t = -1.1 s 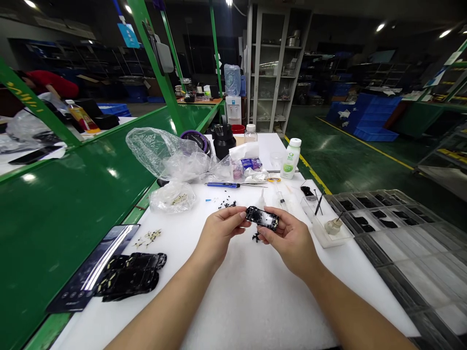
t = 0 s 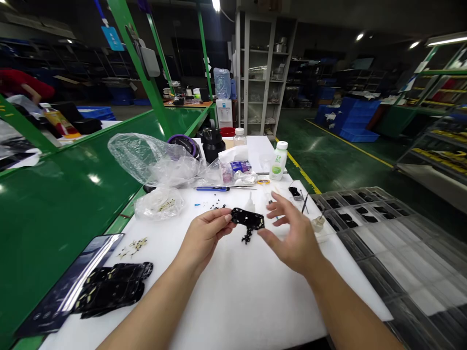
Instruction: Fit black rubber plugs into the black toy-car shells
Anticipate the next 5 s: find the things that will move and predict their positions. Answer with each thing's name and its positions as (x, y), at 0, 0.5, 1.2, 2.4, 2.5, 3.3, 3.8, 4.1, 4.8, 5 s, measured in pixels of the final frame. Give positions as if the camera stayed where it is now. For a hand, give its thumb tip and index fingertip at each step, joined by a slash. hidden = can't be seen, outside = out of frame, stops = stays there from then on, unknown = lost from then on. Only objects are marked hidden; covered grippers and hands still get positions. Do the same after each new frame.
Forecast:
black toy-car shell: (247, 219) (247, 221) (246, 224) (245, 224) (245, 224) (249, 226) (237, 212) (239, 217) stops
thin glue applicator stick: (323, 213) (324, 214) hidden (238, 229) (237, 230) (334, 215) (320, 216) stops
left hand: (234, 216)/(232, 213) (234, 217)/(233, 214) (232, 220)/(231, 217) (233, 223)/(234, 220) (233, 223)/(234, 220) (235, 221)/(235, 217) (223, 210)/(224, 208) (225, 213)/(225, 212) stops
right hand: (266, 229)/(275, 197) (327, 213)/(326, 214) (354, 211)/(368, 209) (247, 239)/(239, 235) (248, 240)/(239, 235) (346, 210)/(348, 208) (250, 222)/(249, 201) (243, 231)/(244, 210) stops

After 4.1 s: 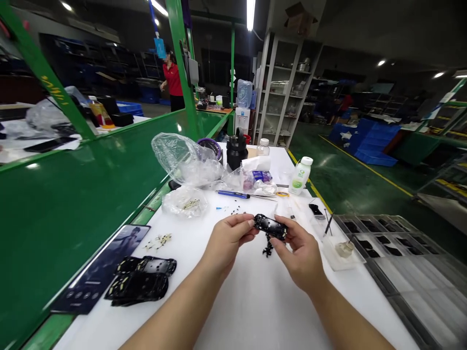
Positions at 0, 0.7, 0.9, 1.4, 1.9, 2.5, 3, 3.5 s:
black toy-car shell: (270, 227) (272, 227) (272, 228) (275, 230) (273, 233) (273, 234) (274, 232) (271, 238)
left hand: (257, 220)/(255, 219) (257, 221)/(256, 218) (258, 222)/(257, 219) (253, 221)/(257, 220) (258, 224)/(259, 234) (259, 224)/(260, 235) (258, 224)/(261, 225) (267, 243)/(271, 232)

